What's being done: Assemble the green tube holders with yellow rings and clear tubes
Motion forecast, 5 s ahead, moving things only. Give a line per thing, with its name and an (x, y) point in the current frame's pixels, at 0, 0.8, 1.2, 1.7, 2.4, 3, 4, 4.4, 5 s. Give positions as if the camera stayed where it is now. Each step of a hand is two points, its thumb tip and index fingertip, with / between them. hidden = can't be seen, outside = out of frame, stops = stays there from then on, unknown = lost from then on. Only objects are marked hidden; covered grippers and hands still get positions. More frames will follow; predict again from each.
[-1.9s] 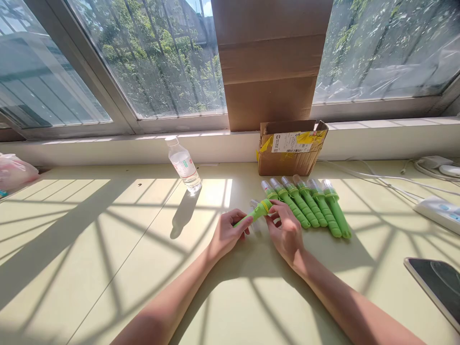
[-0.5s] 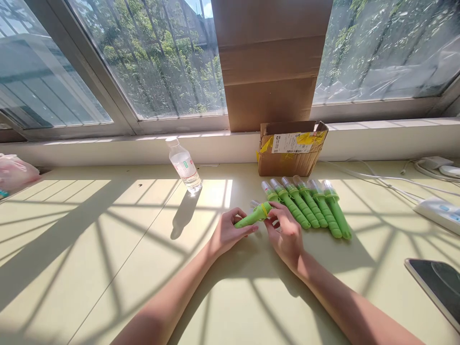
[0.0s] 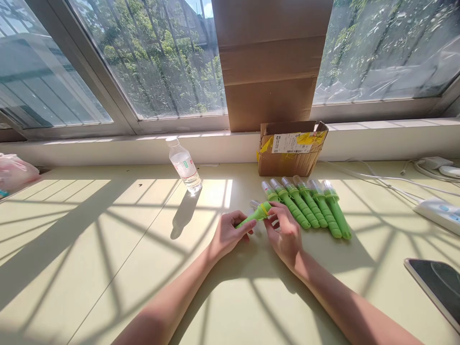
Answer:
left hand: (258, 220)/(251, 229) (255, 225)/(250, 222) (257, 222)/(249, 229) (259, 223)/(251, 225) (252, 221)/(252, 217) (258, 223)/(250, 224) stops

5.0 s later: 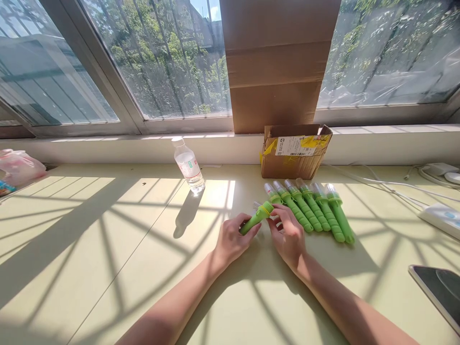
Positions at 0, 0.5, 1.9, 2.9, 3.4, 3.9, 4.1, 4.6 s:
green tube holder: (257, 218) (256, 218) (256, 217) (256, 217) (255, 222) (248, 217) (244, 210) (244, 208)
yellow ring: (266, 208) (266, 209) (266, 210) (265, 210) (264, 212) (255, 203) (249, 198) (250, 199)
left hand: (257, 225)/(253, 226) (257, 227)/(252, 221) (256, 224)/(254, 220) (262, 224)/(255, 230) (261, 220)/(252, 240) (252, 212)/(250, 227) (249, 208)/(248, 223) (250, 209)/(248, 217)
right hand: (272, 217)/(267, 217) (271, 218)/(268, 218) (271, 218)/(267, 217) (272, 219)/(266, 217) (269, 220)/(267, 219) (268, 219)/(265, 217) (257, 228)/(253, 226) (267, 221)/(259, 216)

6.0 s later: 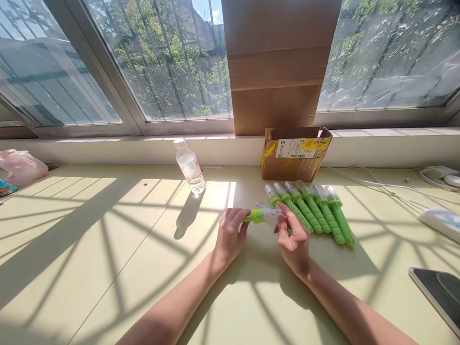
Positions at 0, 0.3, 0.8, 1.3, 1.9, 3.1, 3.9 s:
green tube holder: (246, 218) (239, 216) (239, 214) (236, 215) (233, 218) (238, 216) (239, 216)
yellow ring: (257, 216) (246, 210) (245, 209) (244, 211) (244, 220) (253, 217) (253, 218)
small translucent white tube: (272, 215) (259, 202) (259, 201) (260, 206) (258, 223) (266, 219) (266, 220)
clear plastic tube cap: (260, 231) (260, 231) (260, 231) (265, 221) (270, 226) (272, 220) (272, 221)
left hand: (245, 220)/(252, 214) (242, 218)/(246, 210) (242, 218)/(243, 208) (238, 219)/(241, 211) (234, 226)/(240, 218) (243, 219)/(254, 207) (242, 219)/(254, 208)
right hand: (280, 218)/(275, 205) (278, 221)/(274, 205) (264, 226)/(257, 216) (264, 223)/(262, 214) (266, 229)/(266, 223) (270, 214)/(270, 215) (272, 216)/(271, 210)

